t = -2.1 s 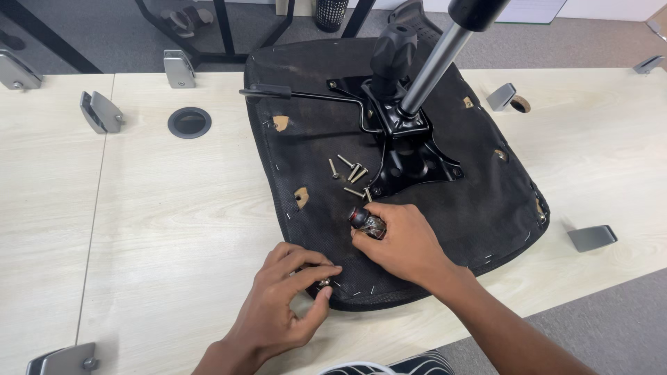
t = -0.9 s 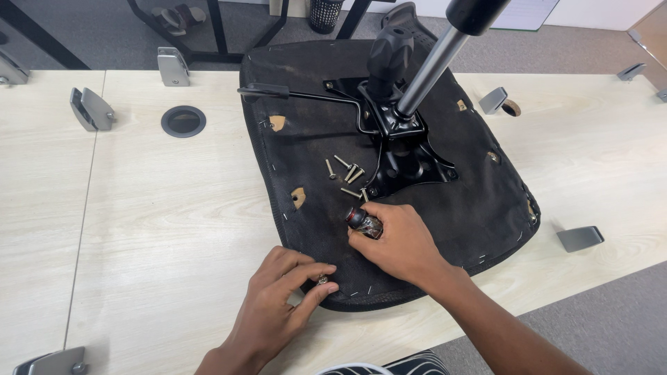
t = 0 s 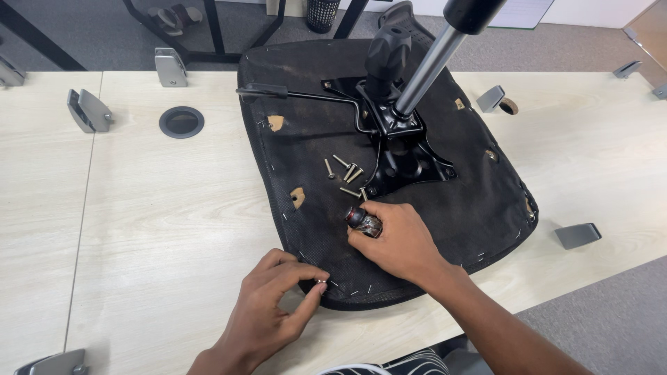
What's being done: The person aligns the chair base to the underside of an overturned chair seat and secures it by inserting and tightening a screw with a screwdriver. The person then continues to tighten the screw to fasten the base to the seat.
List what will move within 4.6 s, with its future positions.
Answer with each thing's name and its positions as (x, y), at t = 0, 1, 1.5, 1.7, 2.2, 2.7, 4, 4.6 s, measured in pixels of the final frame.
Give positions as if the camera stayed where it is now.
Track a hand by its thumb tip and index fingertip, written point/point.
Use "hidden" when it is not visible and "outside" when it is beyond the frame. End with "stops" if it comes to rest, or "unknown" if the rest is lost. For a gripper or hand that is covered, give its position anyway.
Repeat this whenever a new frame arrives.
left hand: (325, 291)/(327, 278) (320, 289)/(326, 272) (328, 291)/(323, 283) (332, 291)/(322, 280) (340, 296)/(323, 283) (345, 297)/(318, 283) (339, 298)/(319, 283) (323, 289)/(330, 269)

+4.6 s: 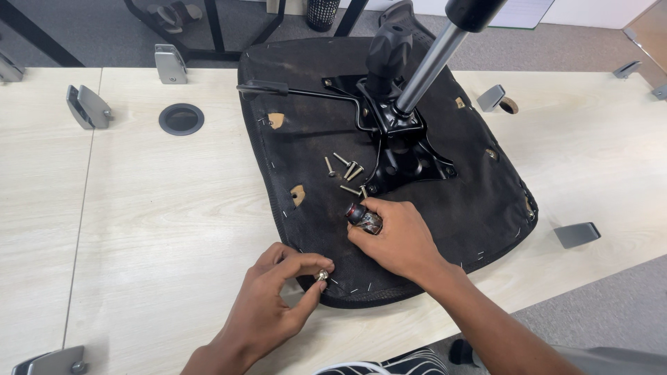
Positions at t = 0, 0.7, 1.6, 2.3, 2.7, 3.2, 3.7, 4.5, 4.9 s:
screwdriver with black and red handle: (365, 219) (365, 219) (378, 213) (425, 195) (427, 194) (423, 194) (428, 196) (479, 190) (476, 183)
silver screw: (323, 275) (328, 252) hidden (398, 210) (398, 210) (394, 212) (401, 209) stops
left hand: (323, 287)/(330, 267) (327, 262)/(326, 239) (355, 222)/(349, 187) (363, 231)/(352, 198) (362, 229)/(354, 201) (355, 180)/(345, 164) (366, 160)/(347, 131) (384, 175)/(368, 146) (385, 160)/(372, 154)
right hand: (352, 228)/(360, 229) (351, 229)/(362, 231) (355, 222)/(360, 227) (406, 203)/(405, 202) (405, 202)/(405, 199) (393, 201)/(402, 200) (402, 196)/(407, 196) (452, 189)/(472, 178) (449, 185)/(461, 172)

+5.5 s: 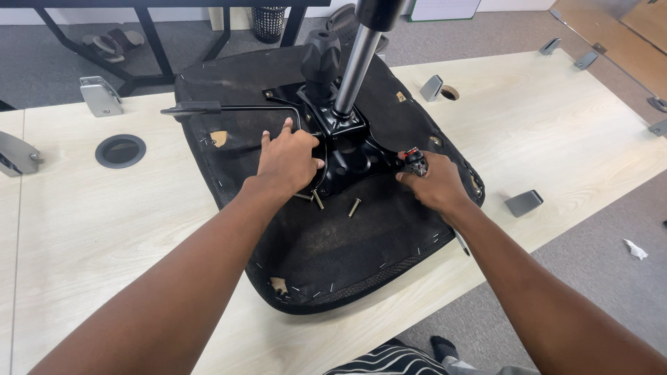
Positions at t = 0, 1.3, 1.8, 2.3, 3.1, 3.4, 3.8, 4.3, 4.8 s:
screwdriver with black and red handle: (417, 165) (407, 151) (409, 154) (409, 159) (420, 156) (416, 155) (405, 149) (402, 144) (402, 140)
left hand: (321, 165)/(315, 147) (319, 156)/(311, 162) (320, 164)/(314, 143) (320, 168)/(314, 143) (318, 166)/(312, 146) (317, 166)/(310, 141) (318, 166)/(310, 147) (315, 140)/(300, 111) (324, 125)/(309, 117)
right hand: (398, 179)/(400, 161) (388, 162)/(394, 152) (387, 166)/(393, 154) (388, 170)/(395, 152) (396, 162)/(400, 155) (394, 165)/(397, 153) (388, 164)/(389, 158) (387, 157)/(389, 157) (386, 155)/(387, 155)

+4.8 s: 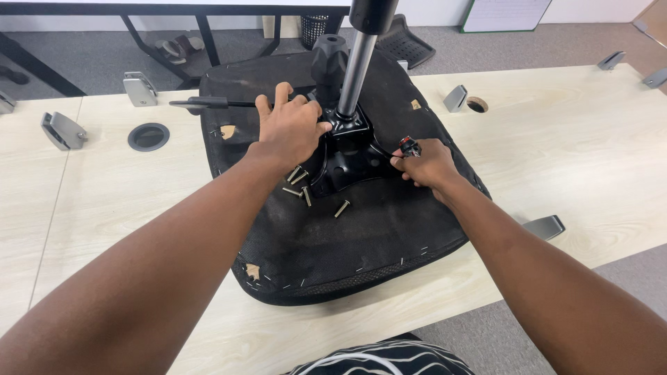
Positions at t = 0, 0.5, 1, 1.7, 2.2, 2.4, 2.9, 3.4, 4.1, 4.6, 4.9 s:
left hand: (328, 129)/(317, 119) (317, 124)/(304, 131) (315, 135)/(305, 136) (314, 118)/(288, 135) (310, 127)/(288, 135) (304, 124)/(297, 136) (311, 135)/(301, 134) (327, 145)/(286, 130) (328, 148)/(296, 134) (333, 148)/(296, 132) (334, 149)/(293, 131)

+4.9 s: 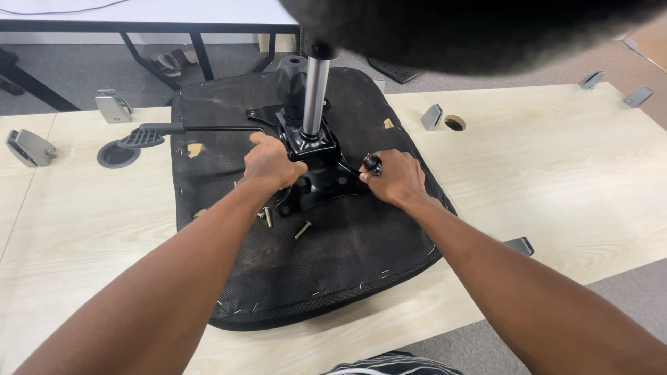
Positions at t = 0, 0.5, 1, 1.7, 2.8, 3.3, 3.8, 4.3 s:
screwdriver with black and red handle: (373, 166) (374, 164) (385, 162) (349, 207) (312, 200) (361, 178) (373, 179) (376, 177)
left hand: (302, 167)/(263, 148) (303, 166)/(263, 147) (294, 159)/(262, 149) (297, 214)/(262, 175) (285, 224)/(273, 204) (274, 211)/(271, 181) (263, 185)/(264, 161) (271, 156)/(265, 144)
right hand: (363, 176)/(366, 173) (363, 176)/(366, 173) (370, 174)/(373, 166) (336, 231)/(337, 219) (300, 218)/(299, 209) (347, 194)/(344, 185) (358, 195)/(357, 185) (359, 193)/(360, 185)

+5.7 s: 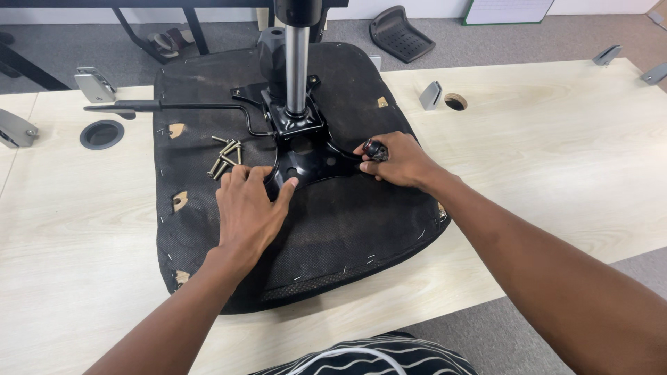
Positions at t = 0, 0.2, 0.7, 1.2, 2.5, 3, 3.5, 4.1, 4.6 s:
screwdriver with black and red handle: (376, 151) (379, 147) (372, 151) (371, 149) (369, 148) (367, 147) stops
left hand: (295, 184)/(266, 172) (269, 177)/(265, 176) (272, 179)/(261, 186) (271, 176)/(259, 186) (269, 192)/(258, 184) (266, 196)/(259, 188) (268, 194)/(260, 187) (266, 192)/(256, 182) (269, 189)/(262, 180)

